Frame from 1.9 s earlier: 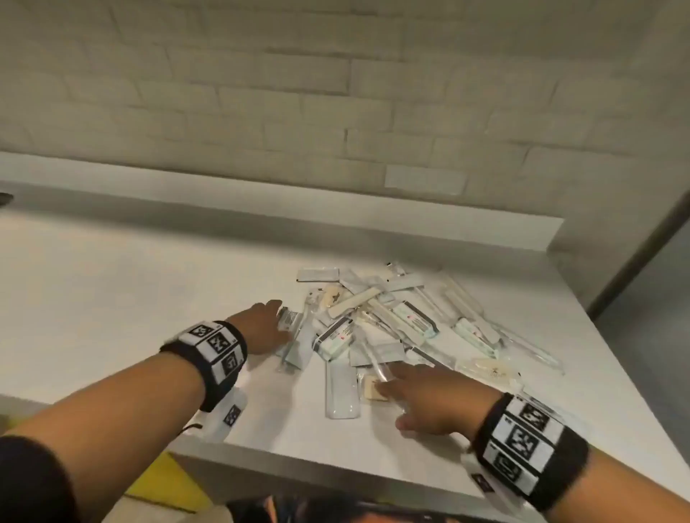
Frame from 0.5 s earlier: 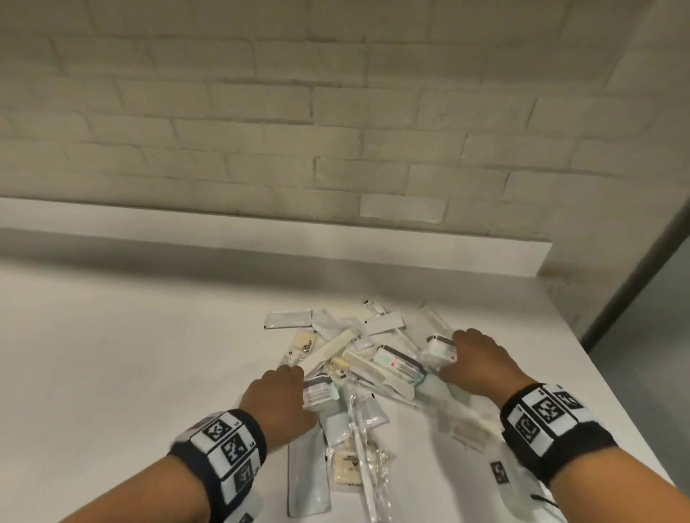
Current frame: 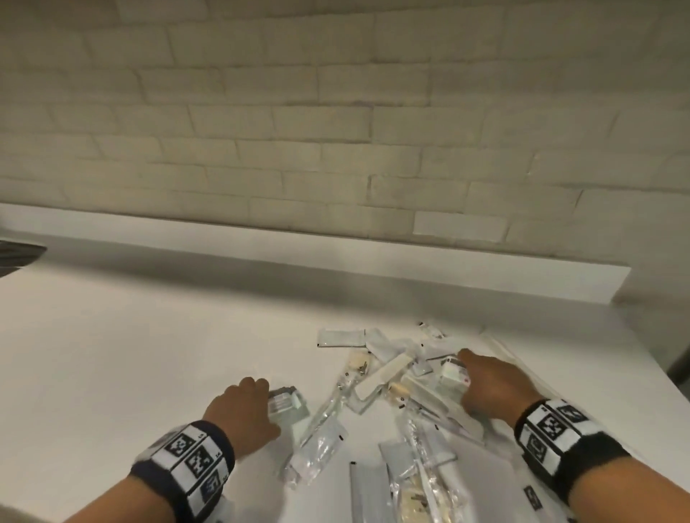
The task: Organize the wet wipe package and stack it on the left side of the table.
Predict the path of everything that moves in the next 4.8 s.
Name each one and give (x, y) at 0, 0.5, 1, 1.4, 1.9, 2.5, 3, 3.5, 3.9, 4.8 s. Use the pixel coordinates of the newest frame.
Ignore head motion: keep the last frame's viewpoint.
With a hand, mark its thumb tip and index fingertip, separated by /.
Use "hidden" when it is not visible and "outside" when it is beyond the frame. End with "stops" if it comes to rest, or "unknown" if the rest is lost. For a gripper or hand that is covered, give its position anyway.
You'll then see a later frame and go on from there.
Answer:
teal mini wet wipe pack: (287, 404) (263, 376) (254, 353) (256, 367) (247, 398) (249, 419) stops
teal mini wet wipe pack: (454, 373) (281, 429) (263, 393) (261, 417) (296, 398) (272, 393) stops
teal mini wet wipe pack: hidden hidden hidden hidden (373, 359) (356, 363) (293, 361) (277, 369) (286, 377) (286, 377)
teal mini wet wipe pack: (427, 397) (427, 397) (427, 397) (427, 397) (427, 397) (427, 397) (427, 397) (427, 397) (392, 406) (335, 373)
teal mini wet wipe pack: hidden hidden hidden hidden hidden hidden (376, 345) (376, 345) (376, 345) (324, 329)
left hand: (284, 417)/(270, 390) (258, 402)/(260, 364) (257, 339)/(262, 337) (251, 361)/(270, 352) (250, 383)/(263, 383) (260, 402)/(278, 374) (261, 394)/(266, 378) (266, 386)/(265, 362) (276, 370)/(291, 365) (273, 368)/(289, 353)
right hand: (465, 393)/(458, 359) (266, 441)/(276, 410) (299, 389)/(296, 340) (269, 422)/(273, 413) (310, 417)/(313, 389) (352, 378)/(364, 350) (291, 356)/(295, 347) (305, 354)/(303, 346) (333, 381)/(334, 377) (342, 334)/(346, 318)

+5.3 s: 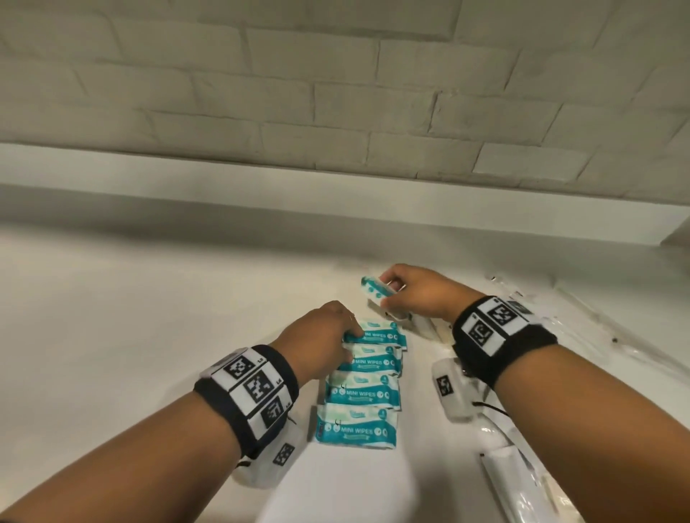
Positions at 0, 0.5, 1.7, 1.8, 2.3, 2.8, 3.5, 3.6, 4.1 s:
teal mini wet wipe pack: (357, 427) (357, 427) (362, 274) (361, 274) (350, 266) (351, 272) stops
teal mini wet wipe pack: (363, 391) (377, 392) (368, 257) (368, 257) (352, 248) (352, 250) (355, 253) stops
teal mini wet wipe pack: (371, 361) (377, 362) (368, 247) (369, 247) (357, 240) stops
teal mini wet wipe pack: (376, 335) (385, 336) (356, 223) (356, 223) (360, 221) (358, 229) stops
teal mini wet wipe pack: (379, 291) (372, 311) (355, 218) stops
left hand: (351, 354)/(364, 330) (377, 404)/(379, 329) (355, 282)/(370, 247) (355, 285)/(370, 246) (343, 180)/(364, 217) (322, 201)/(340, 224) (324, 205)/(361, 229) (324, 208)/(353, 229) (323, 203)/(359, 225)
right hand: (386, 305)/(380, 288) (385, 318)/(372, 293) (368, 229)/(365, 225) (370, 232)/(365, 227) (386, 204)/(387, 213) (392, 219)/(385, 237) (365, 246)/(373, 251) (369, 278)/(376, 254) (376, 272)/(371, 253)

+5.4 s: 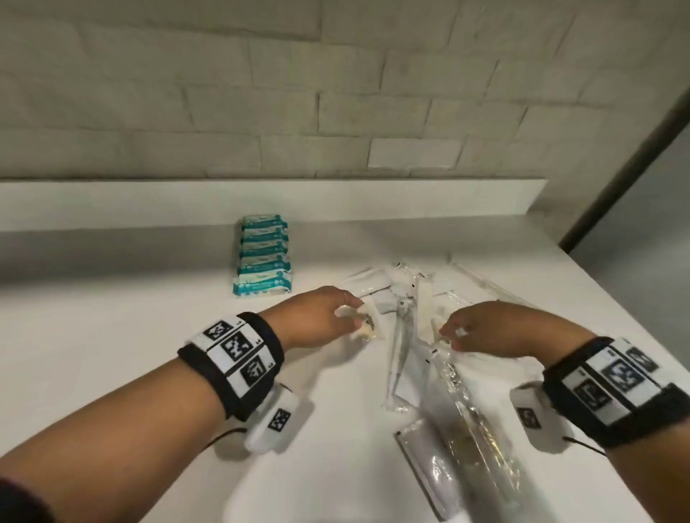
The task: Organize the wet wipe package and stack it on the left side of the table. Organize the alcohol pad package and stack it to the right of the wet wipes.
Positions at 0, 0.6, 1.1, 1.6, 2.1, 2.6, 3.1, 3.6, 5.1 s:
bunch of white alcohol pad sachets: hidden hidden hidden hidden (501, 308) (629, 386) (557, 318) (462, 273) (535, 277)
left hand: (363, 319)/(364, 302) (381, 298)/(370, 290) (355, 328)/(339, 296) (425, 478)/(437, 431) (449, 464)/(439, 443) (480, 371)/(452, 360) (438, 324)/(434, 313) (390, 301)/(382, 301) (479, 301)/(483, 292)
right hand: (449, 344)/(436, 332) (515, 358)/(468, 340) (473, 379)/(441, 345) (485, 374)/(453, 355) (511, 330)/(493, 305) (650, 429)/(643, 395) (559, 317)/(560, 309) (470, 281)/(469, 280) (522, 286)/(508, 270)

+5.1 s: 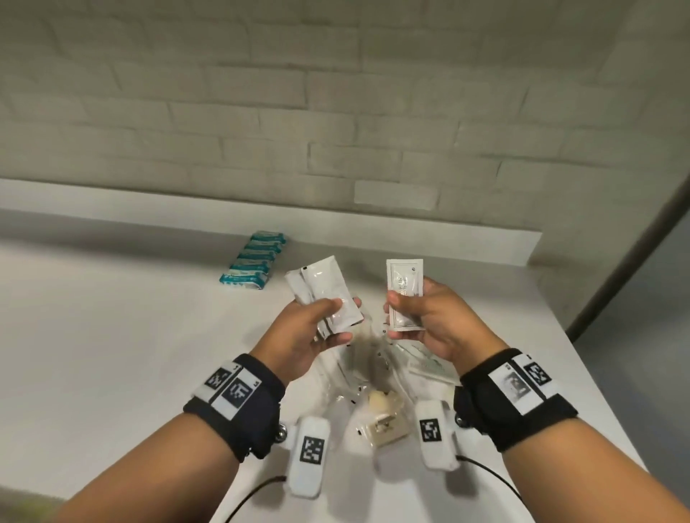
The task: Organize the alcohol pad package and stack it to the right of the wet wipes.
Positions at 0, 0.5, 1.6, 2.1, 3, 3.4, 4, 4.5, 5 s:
bunch of white alcohol pad sachets: (404, 293) (370, 280) (290, 294) (330, 288) (349, 253) (369, 276) (366, 308) (350, 290) (343, 293)
left hand: (341, 300)/(350, 295) (309, 294)/(309, 279) (256, 290)/(264, 273) (283, 290)/(288, 278) (315, 263)/(334, 277) (297, 271)/(293, 259) (310, 405)/(312, 375) (333, 306)/(326, 292) (325, 290)/(335, 290)
right hand: (386, 297)/(385, 284) (365, 277)/(371, 267) (280, 283)/(280, 279) (318, 275)/(318, 275) (333, 270)/(333, 254) (361, 298)/(357, 282) (355, 323)/(358, 307) (337, 288)/(348, 273) (328, 303)/(330, 278)

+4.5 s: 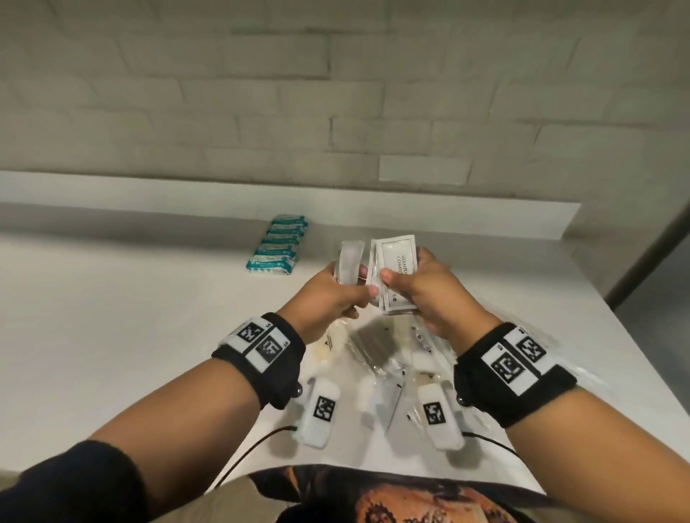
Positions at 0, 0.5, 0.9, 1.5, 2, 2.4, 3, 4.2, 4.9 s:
bunch of white alcohol pad sachets: (394, 273) (389, 277) (400, 276) (405, 264) (420, 263) (415, 253) (376, 269) (348, 278) (330, 268)
left hand: (378, 291)/(369, 276) (370, 275)/(378, 273) (347, 260)/(348, 245) (336, 242)/(332, 223) (357, 278)/(354, 267) (356, 317)/(361, 289) (352, 257)/(347, 232) (355, 222)/(385, 244) (332, 243)/(344, 239)
right hand: (380, 272)/(391, 255) (376, 287)/(374, 261) (394, 298)/(381, 266) (387, 265)/(387, 248) (400, 275)/(408, 246) (398, 272)/(395, 238) (362, 268)/(353, 253) (339, 327)/(341, 194) (325, 291)/(359, 209)

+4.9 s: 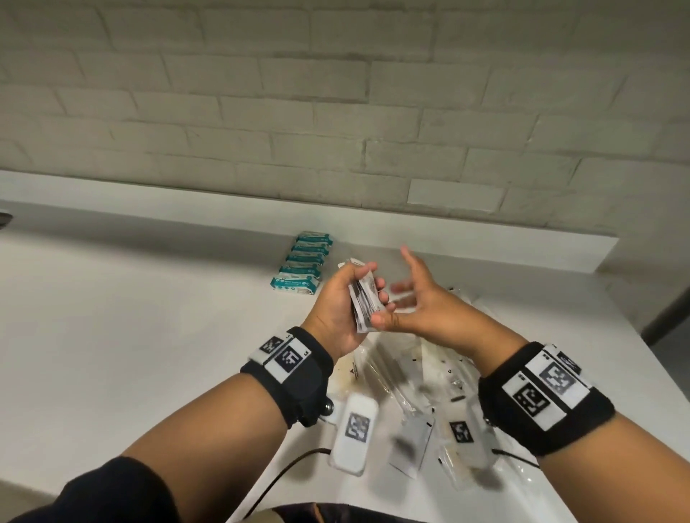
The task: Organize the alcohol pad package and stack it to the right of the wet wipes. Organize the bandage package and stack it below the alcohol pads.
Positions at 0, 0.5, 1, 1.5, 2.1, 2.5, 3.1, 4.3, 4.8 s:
bunch of white alcohol pad sachets: (364, 297) (364, 276) (362, 266) (367, 253) (370, 239) (370, 239) (369, 240) (374, 250) (374, 250)
left hand: (368, 271)/(380, 266) (364, 273)/(355, 257) (358, 282)/(358, 262) (352, 264)/(356, 247) (354, 240)/(356, 234) (360, 242)/(348, 234) (348, 237)/(347, 242) (409, 388)/(420, 377) (411, 399)/(405, 365)
right hand: (366, 325)/(399, 239) (369, 313)/(371, 289) (374, 281)/(372, 267) (381, 266)/(380, 250) (380, 253)/(376, 238) (382, 252)/(383, 241) (392, 248)/(390, 245) (497, 425)/(466, 401) (511, 376)/(499, 373)

